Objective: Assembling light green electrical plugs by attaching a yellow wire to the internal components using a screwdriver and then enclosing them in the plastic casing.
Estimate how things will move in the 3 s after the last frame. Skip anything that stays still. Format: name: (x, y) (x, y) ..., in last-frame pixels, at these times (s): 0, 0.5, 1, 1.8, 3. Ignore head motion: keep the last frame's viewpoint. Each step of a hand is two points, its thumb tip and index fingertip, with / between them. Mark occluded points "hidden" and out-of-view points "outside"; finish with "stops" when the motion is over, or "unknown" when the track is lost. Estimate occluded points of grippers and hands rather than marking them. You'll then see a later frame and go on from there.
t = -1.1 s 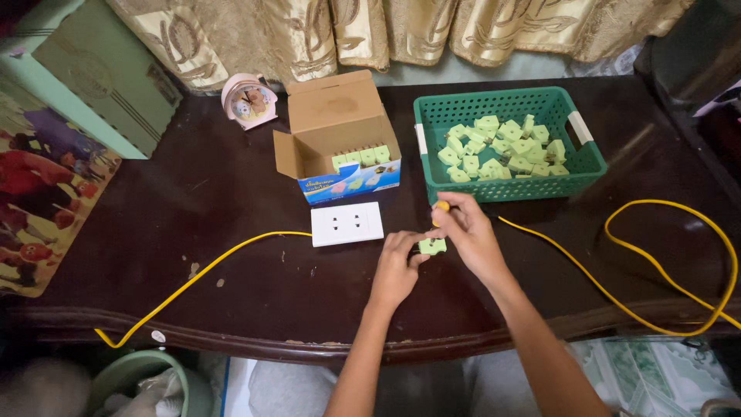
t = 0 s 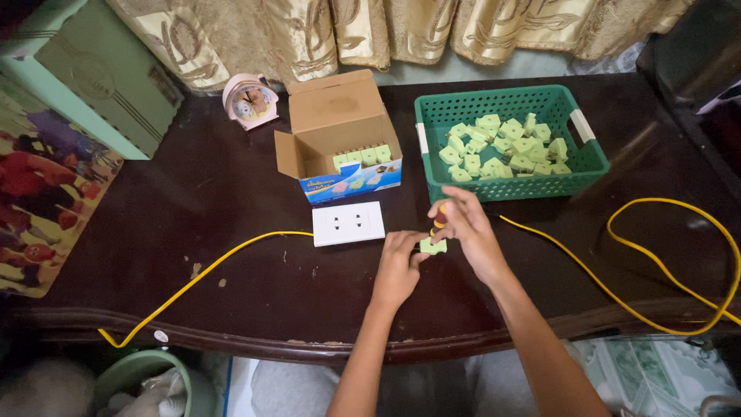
right hand: (449, 206)/(444, 189) (452, 207)/(439, 190) (437, 214)/(434, 207) (448, 206)/(438, 197) (442, 211)/(450, 204)

